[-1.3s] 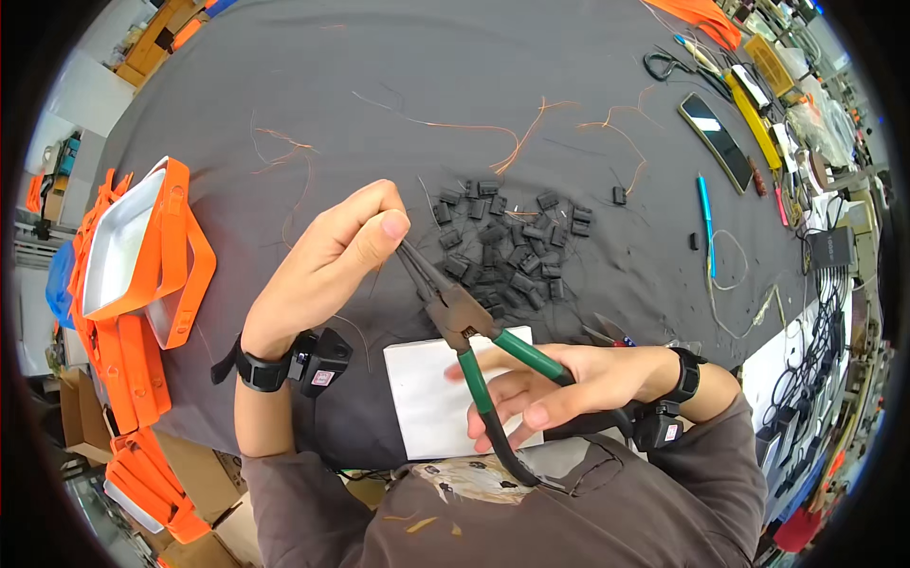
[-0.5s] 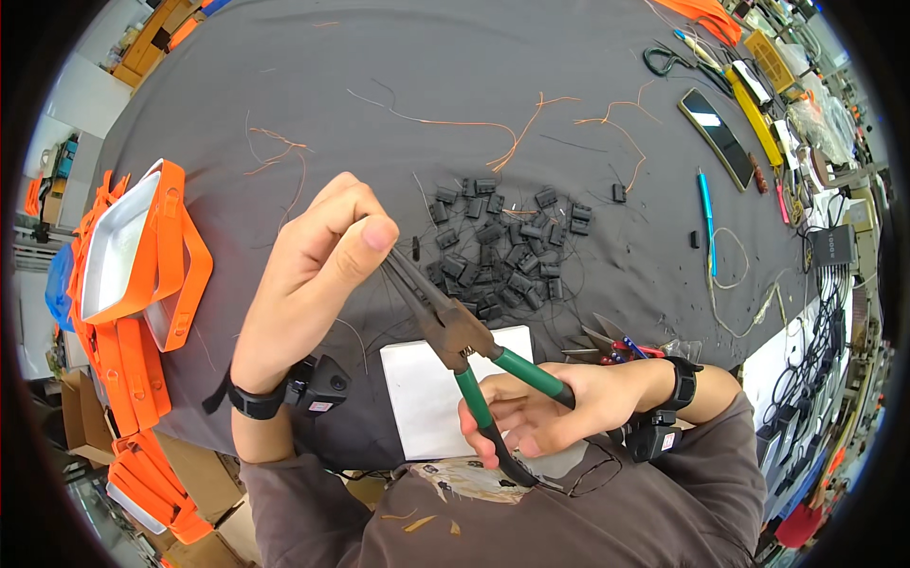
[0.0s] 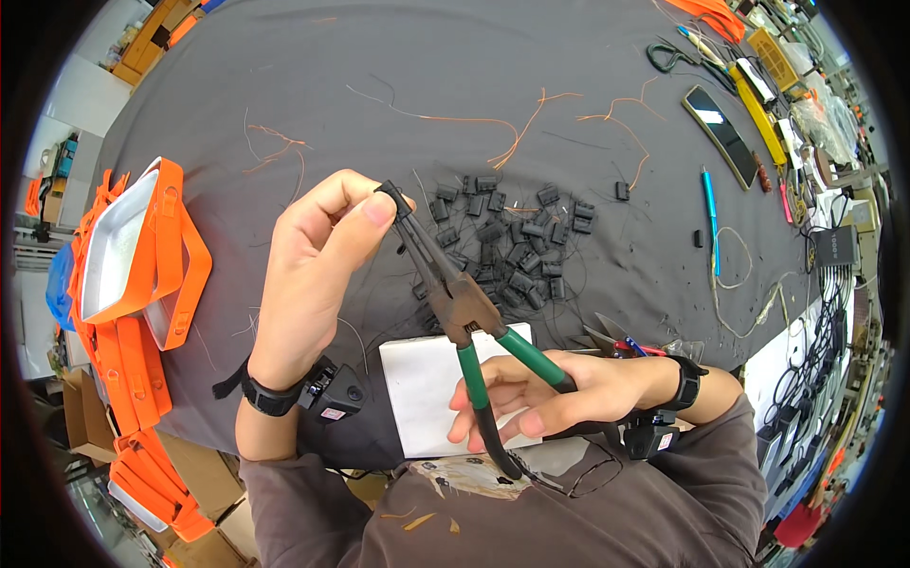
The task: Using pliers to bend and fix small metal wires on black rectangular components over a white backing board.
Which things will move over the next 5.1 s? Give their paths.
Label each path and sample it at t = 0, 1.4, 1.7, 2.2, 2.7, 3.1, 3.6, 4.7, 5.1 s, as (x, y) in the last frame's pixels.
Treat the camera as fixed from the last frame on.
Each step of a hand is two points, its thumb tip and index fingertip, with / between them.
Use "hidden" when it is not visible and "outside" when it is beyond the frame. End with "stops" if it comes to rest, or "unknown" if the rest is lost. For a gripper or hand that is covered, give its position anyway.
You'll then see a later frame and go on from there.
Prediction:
green-handled pliers: (465, 310) (466, 308) (463, 301) (459, 302) (435, 319) (432, 312) (465, 293) (452, 326) (452, 325)
small black rectangular component: (394, 200) (413, 198) (407, 192) (414, 188) (380, 189) (388, 187) (289, 218) (344, 239) (369, 236)
small black rectangular component: (402, 247) hidden hidden hidden hidden hidden (334, 182) (387, 244) hidden
left hand: (382, 199)/(391, 219) (406, 198)/(417, 212) (390, 187)/(444, 197) (400, 183)/(441, 207) (335, 193)/(390, 174) (370, 189)/(402, 212) (289, 236)/(276, 258) (329, 268)/(308, 258) (351, 265)/(334, 249)
right hand: (517, 432)/(452, 404) (494, 430)/(464, 420) (519, 411)/(445, 398) (492, 428)/(452, 407) (484, 451)/(459, 424) (479, 443)/(445, 416) (534, 380)/(456, 337) (522, 379)/(452, 354) (517, 394)/(443, 354)

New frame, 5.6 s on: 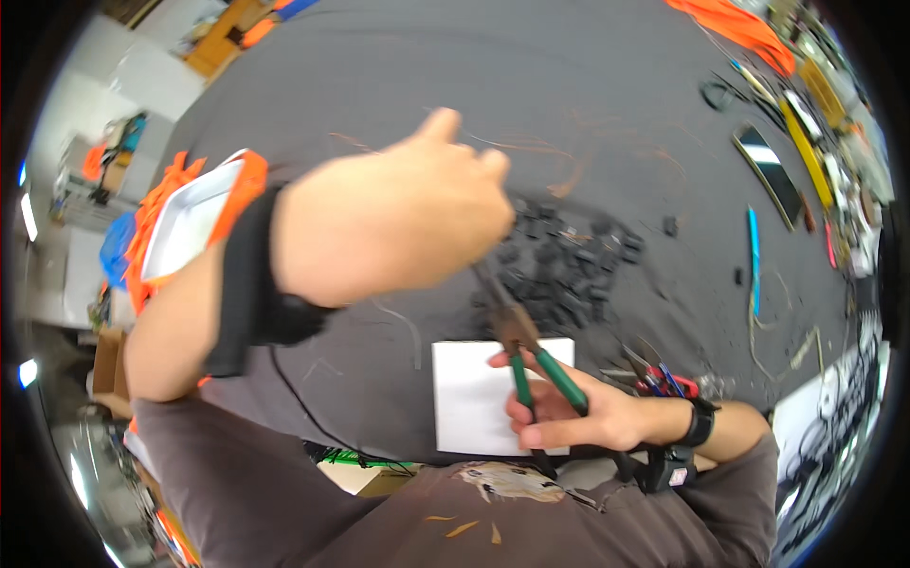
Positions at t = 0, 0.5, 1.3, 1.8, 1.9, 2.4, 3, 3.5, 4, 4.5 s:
green-handled pliers: (515, 327) (544, 304) (548, 307) (537, 321) (533, 327) (509, 308) (483, 349) (484, 348) (508, 352) (524, 345)
small black rectangular component: (468, 217) (513, 187) (518, 195) (513, 209) (509, 208) (324, 180) (407, 238) (431, 242) (477, 259) (499, 236)
small black rectangular component: hidden hidden hidden hidden hidden (374, 191) (442, 236) hidden hidden hidden
left hand: (450, 239)/(440, 243) (483, 200)/(478, 205) (530, 192)/(549, 239) (519, 211)/(541, 260) (514, 208)/(540, 257) (323, 180)/(292, 215) (373, 251)/(343, 227) (402, 253)/(361, 232) (476, 273)/(399, 277) (497, 258)/(433, 267)
right hand: (524, 446)/(488, 365) (559, 418)/(518, 314) (557, 413)/(520, 315) (517, 432)/(504, 413) (517, 434)/(501, 415) (541, 346)/(471, 354) (545, 359)/(454, 390) (544, 355)/(453, 392) (537, 375)/(478, 431) (537, 382)/(517, 431)

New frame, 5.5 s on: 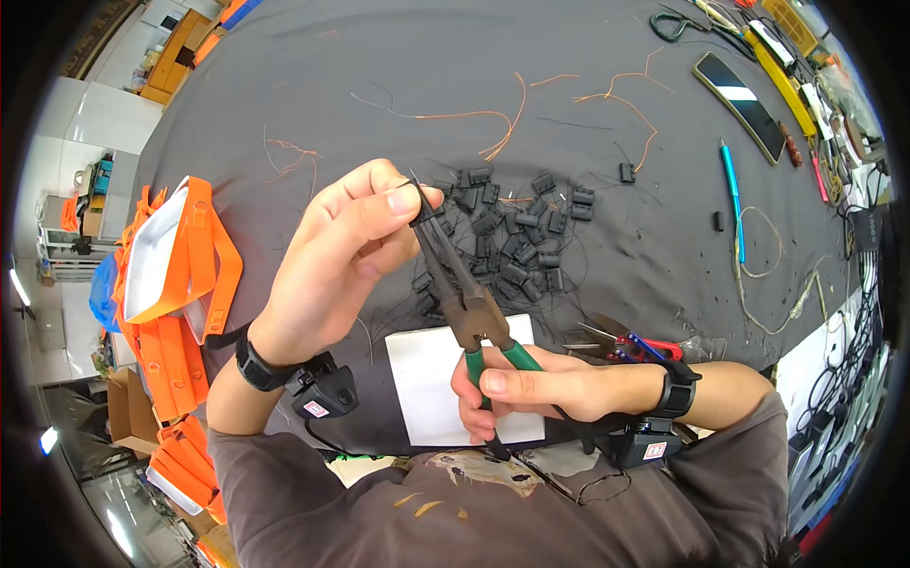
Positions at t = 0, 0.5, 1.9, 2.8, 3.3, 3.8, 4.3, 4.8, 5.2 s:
green-handled pliers: (476, 318) (451, 311) (450, 312) (456, 307) (452, 308) (457, 296) stops
small black rectangular component: (419, 203) (326, 197) (375, 204) (408, 224) (402, 226) (335, 245) (401, 249) (386, 204) (400, 191)
small black rectangular component: hidden (348, 194) (435, 239) hidden hidden hidden hidden (386, 242) hidden
left hand: (400, 190)/(399, 213) (321, 206)/(326, 196) (356, 207)/(366, 196) (400, 226)/(390, 218) (396, 225)/(385, 219) (328, 236)/(338, 222) (398, 250)/(400, 232) (376, 192)/(402, 210) (381, 179)/(413, 186)
right hand: (482, 377)/(463, 406) (483, 333)/(419, 368) (491, 315)/(415, 366) (489, 311)/(431, 380) (477, 325)/(442, 387) (473, 338)/(433, 369) unknown

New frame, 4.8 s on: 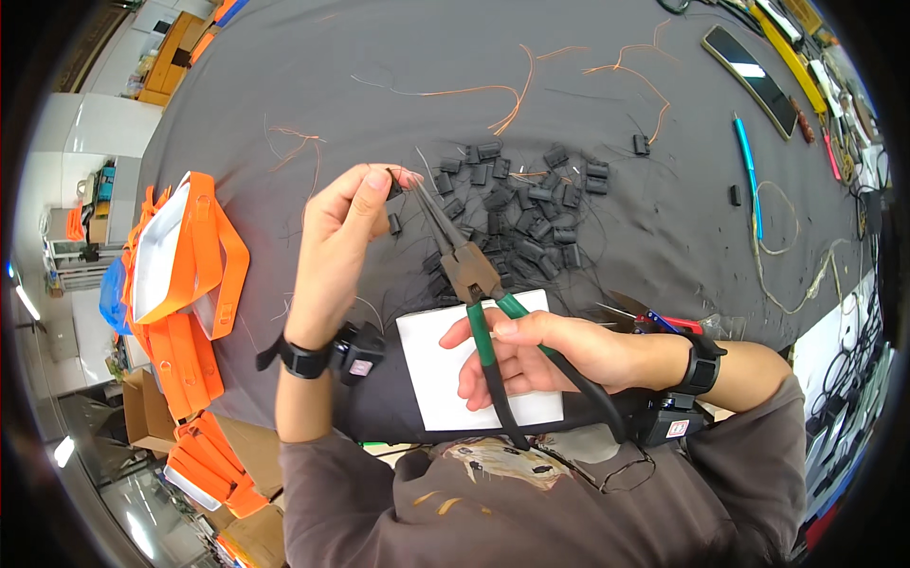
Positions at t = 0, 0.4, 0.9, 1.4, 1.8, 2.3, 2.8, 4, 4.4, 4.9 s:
green-handled pliers: (472, 274) (471, 275) (471, 273) (472, 273) (471, 272) (471, 272) (471, 274) (476, 307) (469, 306) (467, 298)
small black rectangular component: (392, 183) (406, 169) (409, 168) (409, 169) (406, 171) (405, 168) (405, 171) (394, 193) (388, 203) (403, 206)
small black rectangular component: (394, 223) hidden hidden hidden hidden hidden hidden hidden hidden (424, 266)
left hand: (382, 171)/(409, 189) (386, 158)/(420, 164) (392, 158)/(423, 157) (393, 161)/(420, 160) (388, 163)/(423, 153) (383, 161)/(420, 150) (387, 160)/(423, 154) (374, 180)/(404, 231) (369, 177)/(412, 222) (396, 180)/(392, 220)
right hand: (494, 323)/(446, 350) (490, 316)/(443, 349) (491, 311)/(445, 347) (492, 308)/(445, 346) (491, 309)/(445, 345) (490, 310)/(446, 345) (488, 313)/(446, 346) (494, 363)/(461, 392) (488, 333)/(436, 371) unknown

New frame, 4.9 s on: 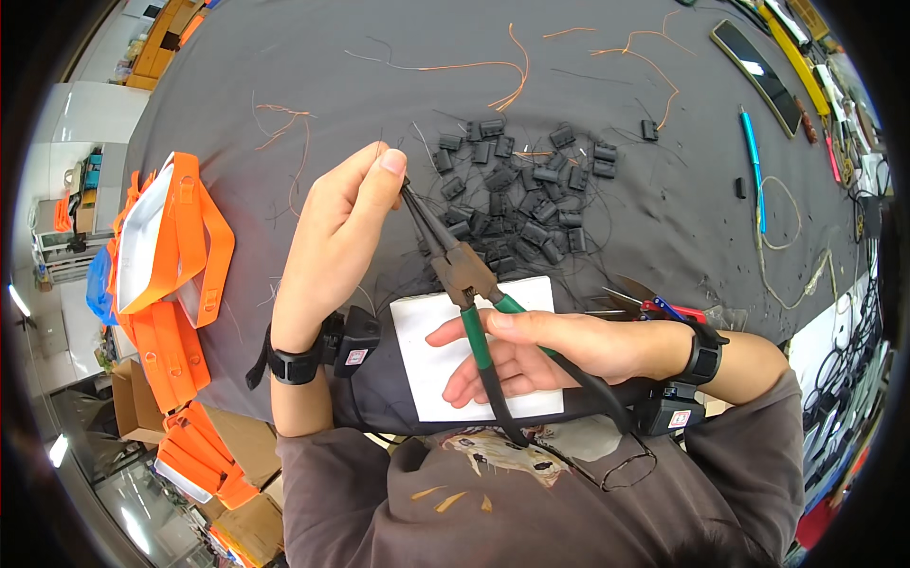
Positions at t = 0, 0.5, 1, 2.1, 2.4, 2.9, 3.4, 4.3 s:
green-handled pliers: (470, 283) (467, 275) (455, 284) (462, 276) (458, 274) (462, 273) (464, 265) (441, 297)
small black rectangular component: (402, 182) (404, 186) (391, 208) (392, 185) (388, 182) (397, 178) (405, 177) (326, 233)
small black rectangular component: (424, 247) hidden hidden hidden hidden hidden hidden (360, 318)
left hand: (396, 154)/(390, 197) (393, 154)/(409, 200) (385, 180)/(391, 215) (361, 155)/(402, 188) (368, 172)/(398, 186) (372, 179)/(399, 187) (386, 170)/(417, 185) (324, 260)/(314, 245)

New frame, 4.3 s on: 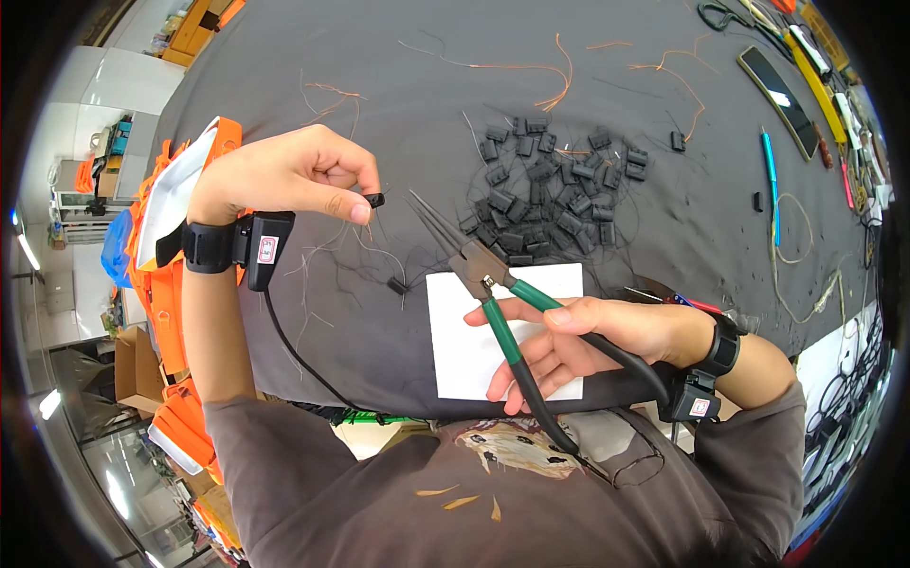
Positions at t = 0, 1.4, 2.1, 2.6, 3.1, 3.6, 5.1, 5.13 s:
green-handled pliers: (481, 268) (477, 273) (481, 273) (492, 270) (498, 248) (506, 235) (481, 274) (482, 276)
small black rectangular component: (374, 200) (395, 200) (423, 204) (435, 201) (436, 163) (450, 138) (415, 195) (417, 198)
small black rectangular component: (397, 285) (397, 271) (401, 267) (400, 268) (427, 233) hidden hidden hidden
left hand: (371, 224)/(359, 212) (385, 218)/(388, 203) (416, 218)/(414, 200) (420, 211)/(418, 195) (435, 164)/(432, 161) (445, 137)/(479, 154) (398, 204)/(381, 196) (397, 207)/(380, 201)
right hand: (539, 313)/(471, 325) (532, 306)/(469, 336) (525, 307)/(472, 330) (512, 365)/(487, 346) (526, 350)/(483, 318) (530, 340)/(481, 304) (537, 295)/(465, 322) (536, 296)/(464, 323)

